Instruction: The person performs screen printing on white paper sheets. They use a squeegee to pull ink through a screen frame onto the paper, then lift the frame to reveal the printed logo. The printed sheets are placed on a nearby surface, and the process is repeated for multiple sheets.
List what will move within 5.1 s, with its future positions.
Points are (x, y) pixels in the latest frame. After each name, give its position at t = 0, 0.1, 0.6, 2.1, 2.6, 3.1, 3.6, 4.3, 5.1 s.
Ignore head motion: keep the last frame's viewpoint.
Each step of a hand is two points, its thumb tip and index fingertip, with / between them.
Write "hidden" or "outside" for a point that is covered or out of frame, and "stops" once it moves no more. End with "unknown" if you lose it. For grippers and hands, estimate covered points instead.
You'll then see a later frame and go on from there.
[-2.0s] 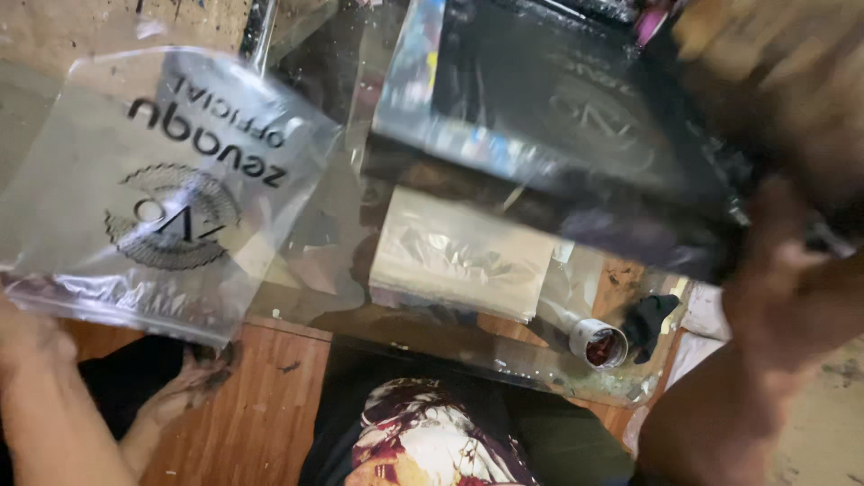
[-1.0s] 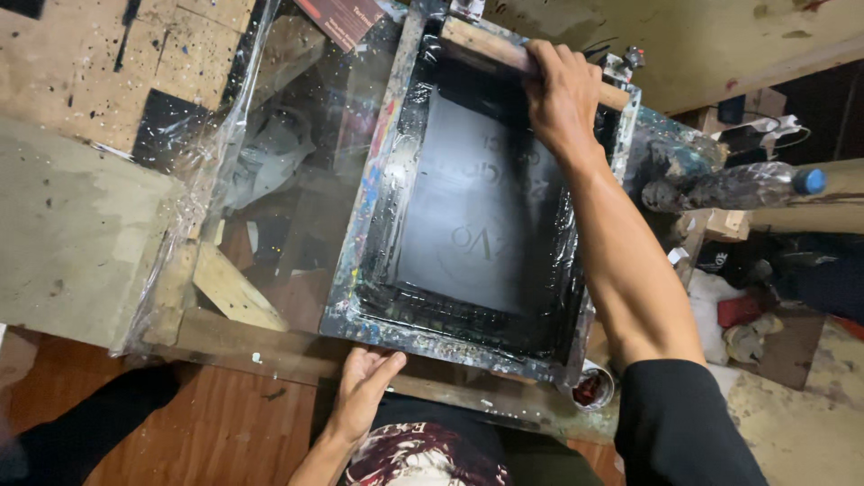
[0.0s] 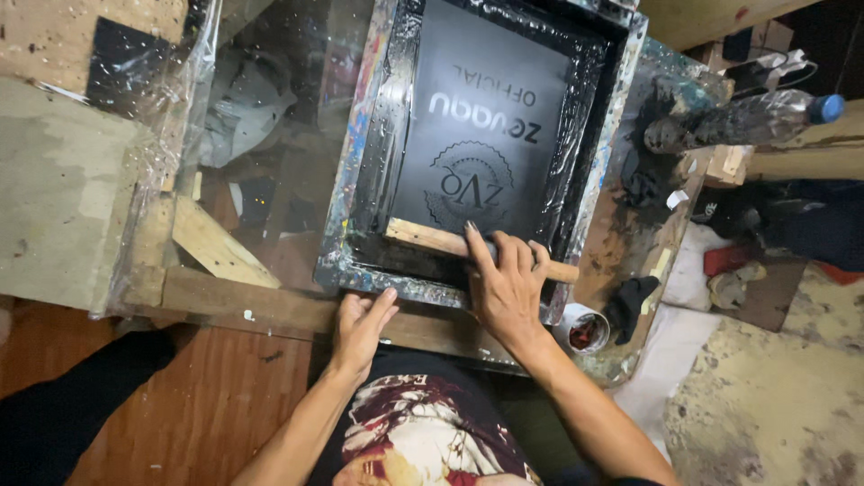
paint-stained screen printing frame: (479, 142) (479, 140) (477, 140) (689, 81) (612, 67) (573, 92) (517, 134) (481, 146) (480, 140)
wooden squeegee: (481, 251) (481, 248) (514, 55) hidden hidden outside (581, 249) (525, 71) (486, 241)
clear plastic logo sheet: (443, 244) (443, 244) (443, 244) (443, 244) (488, 190) (114, 151) (104, 207) (104, 207) hidden
left hand: (391, 301)/(376, 293) (391, 302)/(376, 294) (394, 301)/(378, 306) (376, 263)/(378, 261) (369, 250)/(381, 230) outside (445, 363)/(429, 315) (402, 318)/(380, 324) (398, 302)/(386, 299)
right hand: (472, 274)/(473, 239) (473, 268)/(471, 235) (506, 101)/(510, 34) outside outside (832, 163)/outside (606, 281)/(613, 250) (523, 98)/(523, 66) (478, 258)/(467, 230)

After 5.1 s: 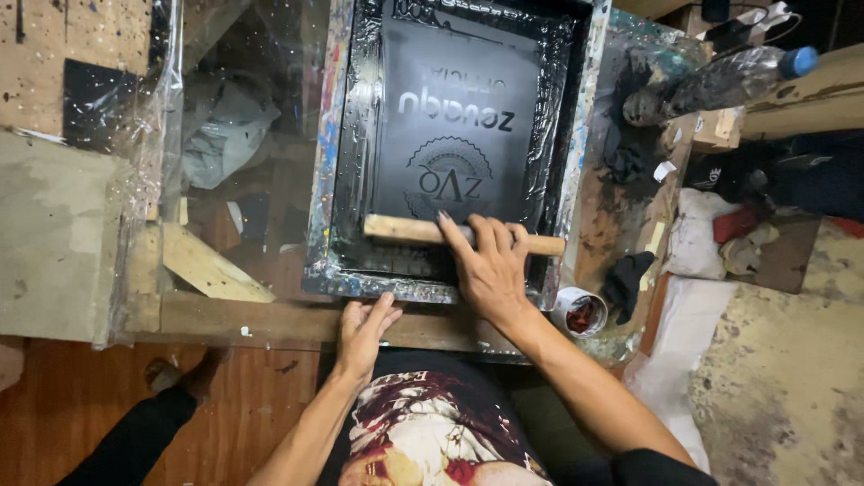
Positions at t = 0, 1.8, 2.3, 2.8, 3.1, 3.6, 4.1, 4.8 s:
paint-stained screen printing frame: (455, 135) hidden hidden hidden (511, 128) (462, 146) (457, 139) (457, 133)
wooden squeegee: (464, 236) hidden hidden hidden (682, 177) (523, 117) (483, 57) (466, 246)
clear plastic logo sheet: hidden (465, 201) (482, 200) (237, 251) (138, 322) (138, 322) (138, 322) hidden
left hand: (391, 304)/(381, 302) (359, 263)/(354, 261) (384, 267)/(387, 260) (50, 301)/(75, 288) (79, 342)/outside (396, 325)/(373, 333) (392, 317)/(368, 330) (387, 301)/(379, 301)

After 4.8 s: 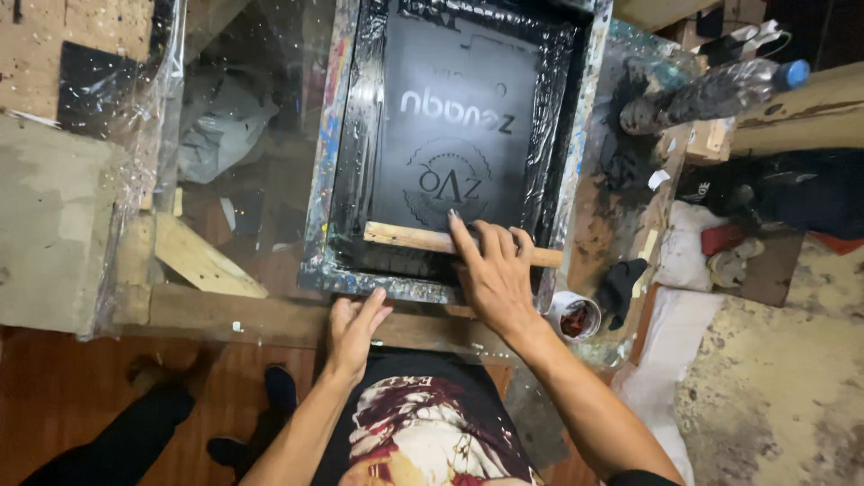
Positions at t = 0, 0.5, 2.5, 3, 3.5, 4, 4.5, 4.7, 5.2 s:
paint-stained screen printing frame: (456, 135) (446, 141) (612, 61) (512, 91) (468, 127) (448, 139) (455, 144) stops
wooden squeegee: (463, 246) (465, 119) hidden hidden (516, 240) (483, 2) (460, 230) (457, 241) (452, 214)
clear plastic logo sheet: hidden hidden (448, 176) (141, 171) (124, 189) (124, 189) hidden hidden hidden
left hand: (381, 301)/(372, 301) (379, 302)/(369, 312) (327, 268)/(326, 264) outside (401, 355)/(387, 310) (384, 330)/(359, 326) (384, 323)/(371, 307) (380, 317)/(368, 308) (386, 315)/(370, 302)
right hand: (459, 270)/(455, 229) (491, 145)/(460, 95) (829, 77)/(818, 43) (805, 101)/(836, 67) (549, 257)/(542, 233) (483, 34)/(484, 0) (461, 239)/(457, 227) (453, 257)/(453, 235) (452, 225)/(444, 198)

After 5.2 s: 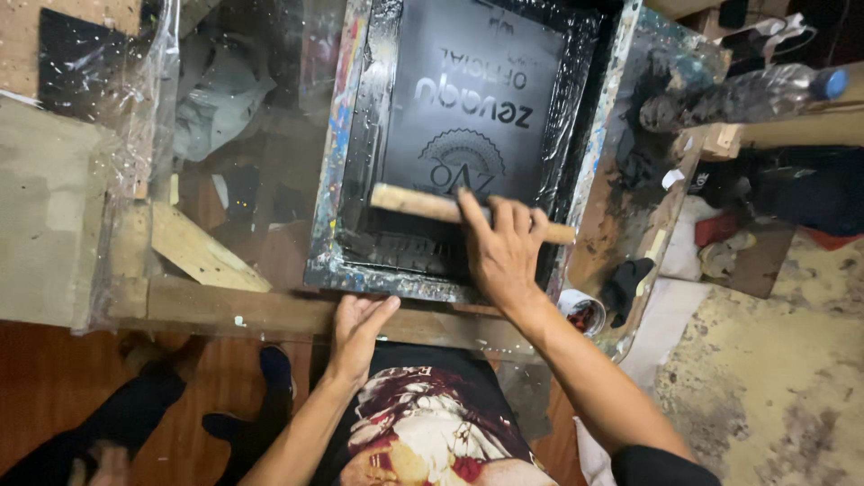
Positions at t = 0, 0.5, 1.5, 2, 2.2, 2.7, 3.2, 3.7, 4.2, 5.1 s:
paint-stained screen printing frame: (473, 135) (465, 134) (683, 63) (660, 78) (645, 88) (566, 143) (486, 133) (471, 139) stops
wooden squeegee: (473, 216) outside hidden hidden hidden (796, 151) (551, 194) outside (484, 243) (520, 8)
clear plastic logo sheet: (472, 240) (472, 240) (472, 240) (481, 174) (454, 182) (117, 156) (113, 184) (113, 184) hidden hidden
left hand: (394, 310)/(377, 294) (395, 305)/(366, 317) (368, 271)/(343, 240) (369, 265)/(368, 257) (298, 255)/(295, 254) outside (404, 335)/(373, 329) (405, 322)/(377, 320) (394, 310)/(380, 299) (401, 304)/(386, 311)
right hand: (472, 226)/(465, 199) (507, 36)/outside (792, 156)/(794, 162) unknown

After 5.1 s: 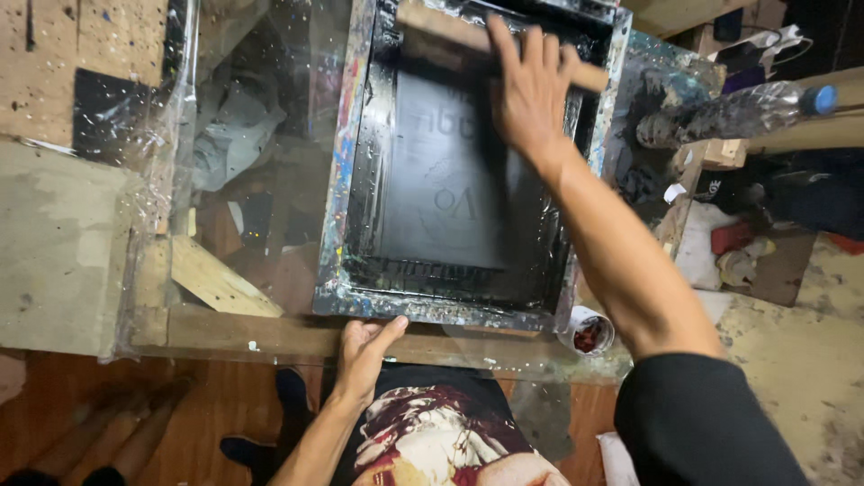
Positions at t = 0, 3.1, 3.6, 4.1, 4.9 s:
paint-stained screen printing frame: (466, 162) hidden (500, 169) (479, 162) (477, 166)
wooden squeegee: (502, 47) hidden (542, 292) (511, 34) (489, 262)
clear plastic logo sheet: hidden (48, 212) (64, 222) stops
left hand: (405, 327)/(391, 335) outside (430, 393)/(405, 341) (403, 350)/(377, 355) (397, 322)/(386, 312)

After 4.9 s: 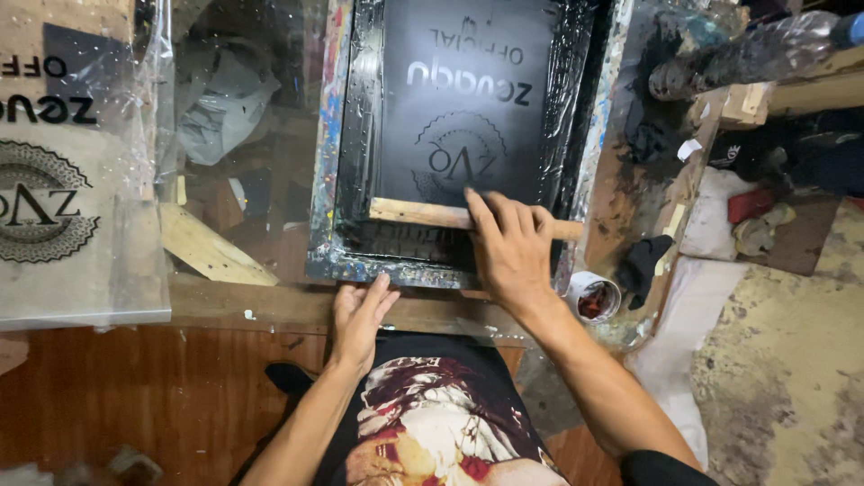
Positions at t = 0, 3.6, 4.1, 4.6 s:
paint-stained screen printing frame: (466, 121) hidden (656, 126) (472, 110)
wooden squeegee: (475, 220) hidden (674, 236) (544, 122)
clear plastic logo sheet: hidden (300, 199) (120, 184) (120, 184)
left hand: (384, 288)/(375, 279) (167, 254)/(168, 245) (99, 290)/(27, 277) (396, 323)/(368, 317)

